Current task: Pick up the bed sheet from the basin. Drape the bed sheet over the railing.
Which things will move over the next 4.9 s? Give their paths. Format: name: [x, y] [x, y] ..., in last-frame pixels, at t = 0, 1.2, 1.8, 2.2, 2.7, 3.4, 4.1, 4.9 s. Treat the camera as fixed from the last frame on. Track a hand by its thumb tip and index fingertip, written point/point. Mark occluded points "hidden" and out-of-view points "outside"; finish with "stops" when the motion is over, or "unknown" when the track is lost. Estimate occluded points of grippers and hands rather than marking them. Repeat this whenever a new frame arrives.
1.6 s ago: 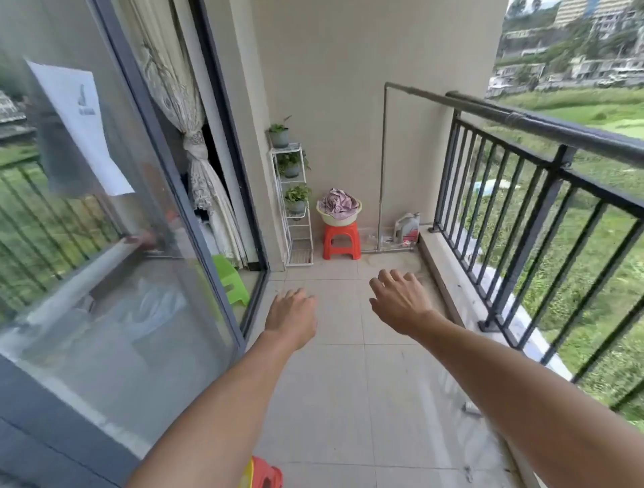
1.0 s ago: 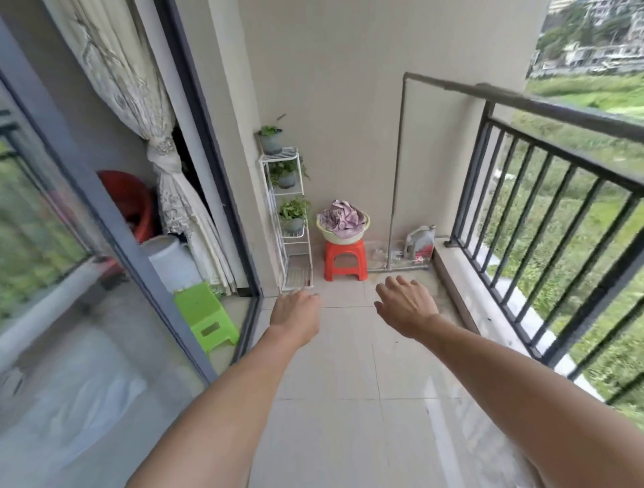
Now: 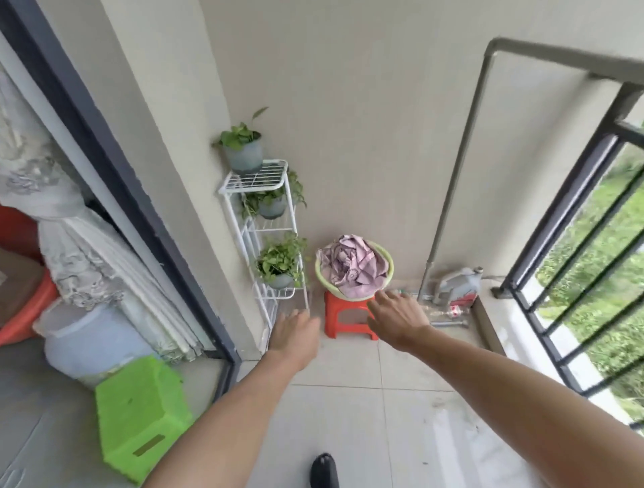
pink floral bed sheet: [352, 267] [352, 267] [355, 263] [358, 239] [353, 197] [337, 137] [340, 126] [358, 93]
left hand: [307, 329]/[311, 326] [337, 229]/[336, 231] [346, 246]/[351, 241] [341, 224]/[344, 226] [339, 186]/[338, 187] [342, 92]/[336, 102] [330, 133]/[332, 130] [368, 110]/[363, 118]
right hand: [375, 322]/[380, 314] [371, 228]/[374, 229] [369, 249]/[371, 254] [374, 221]/[377, 225] [373, 187]/[373, 194] [360, 144]/[375, 131] [375, 72]/[372, 69] outside

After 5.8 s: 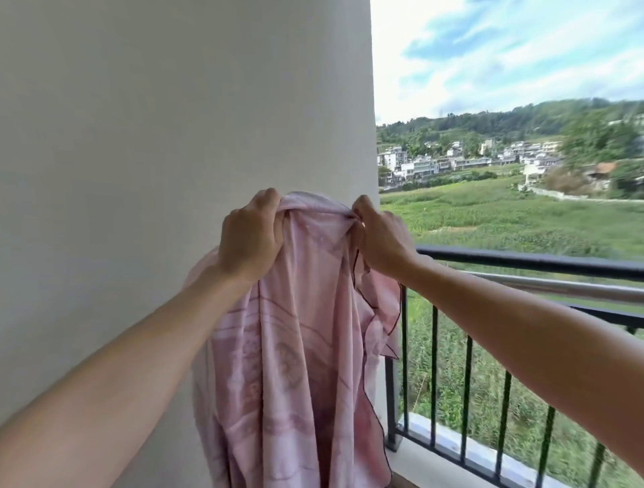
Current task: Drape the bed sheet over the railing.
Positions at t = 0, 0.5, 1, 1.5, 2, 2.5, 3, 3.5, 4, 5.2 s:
pink floral bed sheet: [297, 347] [416, 271] [446, 320] [438, 342] [437, 316] [437, 363] [433, 352] [458, 372] [460, 377] outside
left hand: [273, 208]/[272, 212] [421, 123]/[405, 114] [415, 248]/[392, 265] [385, 292]/[385, 298] [380, 213]/[376, 225] [391, 284]/[363, 267] [407, 225]/[396, 230] [408, 246]/[405, 250] [426, 260]/[415, 271] [570, 303]/[576, 275]
right hand: [359, 217]/[358, 213] [500, 102]/[491, 97] [502, 244]/[498, 247] [426, 257]/[439, 269] [607, 177]/[620, 203] [452, 285]/[456, 261] [490, 217]/[509, 229] [567, 267]/[576, 264] [605, 278]/[610, 279] outside

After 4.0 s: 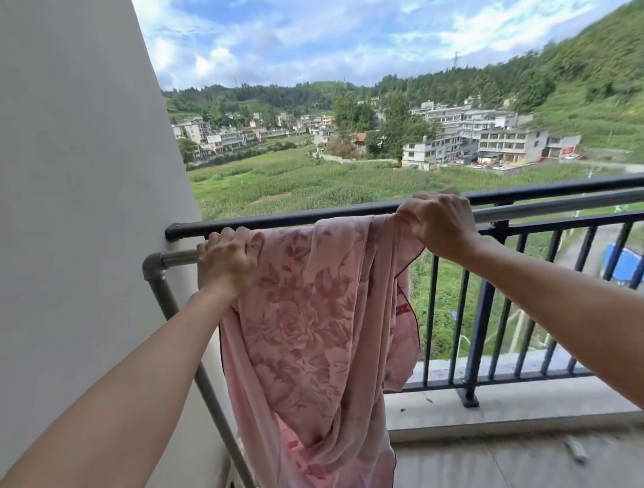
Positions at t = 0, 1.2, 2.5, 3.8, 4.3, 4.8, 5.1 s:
pink floral bed sheet: [317, 342] [438, 319] [375, 321] [378, 340] [387, 325] [371, 329] [366, 336]
left hand: [258, 233]/[248, 248] [383, 243]/[382, 218] [237, 259]/[203, 270] [179, 219]/[190, 240] [264, 248]/[241, 260] [163, 225]/[163, 241] [166, 237]/[166, 248]
right hand: [401, 215]/[403, 216] [584, 178]/[574, 186] [360, 193]/[356, 183] [349, 215]/[348, 222] [337, 204]/[336, 209] [318, 195]/[332, 200] [307, 248]/[318, 232]

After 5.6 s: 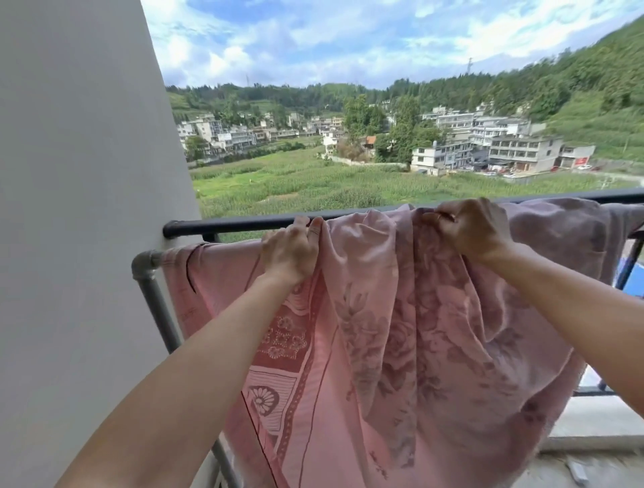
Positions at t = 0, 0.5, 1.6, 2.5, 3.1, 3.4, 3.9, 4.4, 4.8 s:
pink floral bed sheet: [397, 337] [439, 334] [466, 325] [527, 313] [551, 330] [524, 332] [424, 317] [397, 323] [434, 314]
left hand: [317, 217]/[309, 224] [318, 220]/[303, 242] [506, 203]/[484, 197] [498, 222]/[466, 230] [343, 239]/[305, 237] [357, 246]/[326, 237] [155, 196]/[163, 194] [346, 218]/[337, 227] [517, 237]/[499, 217]
right hand: [422, 214]/[427, 213] [496, 176]/[501, 165] [590, 227]/[606, 216] [604, 194]/[602, 204] [504, 224]/[500, 201] [460, 226]/[453, 222] [448, 186]/[453, 201] [448, 194]/[456, 187] [639, 226]/outside

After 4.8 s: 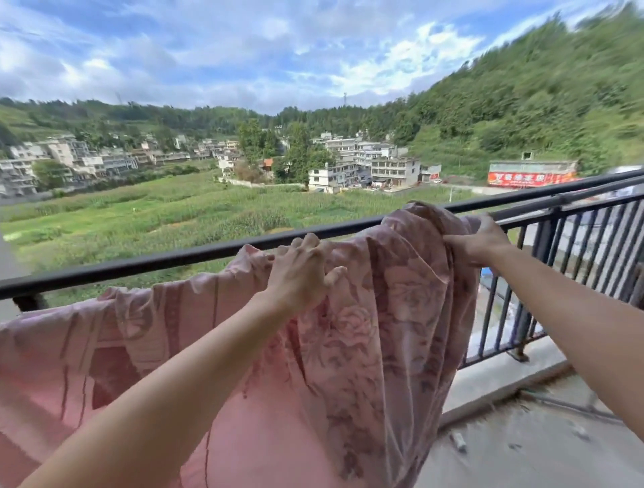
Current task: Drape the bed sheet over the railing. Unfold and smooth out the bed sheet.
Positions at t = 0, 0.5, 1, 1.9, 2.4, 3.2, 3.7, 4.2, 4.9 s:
pink floral bed sheet: [292, 352] [366, 338] [287, 329] [242, 329] [311, 289] [274, 337] [253, 339] [234, 349] [198, 354]
left hand: [346, 266]/[334, 246] [367, 236]/[369, 247] [189, 214]/[198, 206] [150, 226]/[147, 227] [348, 238]/[273, 241] [138, 254]/[153, 250] [151, 253]/[145, 267] [79, 193]/[89, 179] [21, 220]/[65, 212]
right hand: [439, 241]/[462, 237] [385, 177]/[375, 183] [347, 226]/[348, 230] [295, 212]/[293, 216] [308, 131]/[314, 138] [280, 229]/[279, 232] [325, 193]/[332, 194] [239, 274]/[206, 241] [205, 200]/[201, 195]

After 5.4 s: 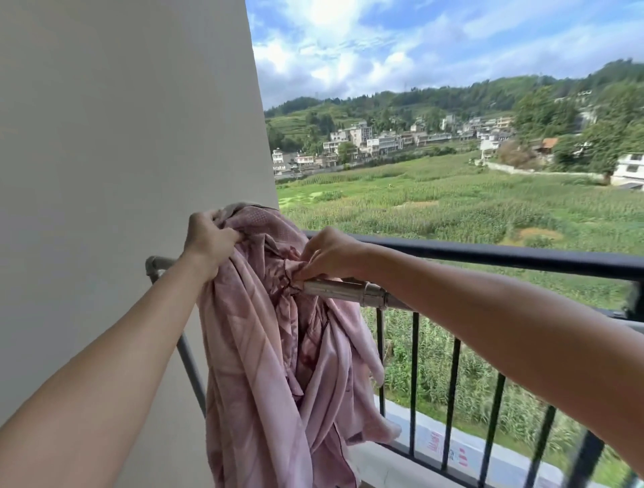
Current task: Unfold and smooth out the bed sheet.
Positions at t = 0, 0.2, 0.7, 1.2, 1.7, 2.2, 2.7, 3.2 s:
pink floral bed sheet: [284, 352] [280, 344] [322, 357] [287, 352] [335, 353] [415, 310] outside [521, 391]
left hand: [245, 237]/[244, 224] [209, 222]/[211, 214] [343, 260]/[303, 233] [246, 233]/[250, 202] [247, 247]/[243, 244] [318, 62]/[321, 74] [624, 113]/[569, 151] [404, 120]/[430, 107]
right hand: [297, 281]/[301, 272] [334, 238]/[337, 237] [332, 188]/[338, 193] [341, 264]/[328, 249] [393, 198]/[391, 202] outside/[643, 183] outside [475, 253]/[446, 238]

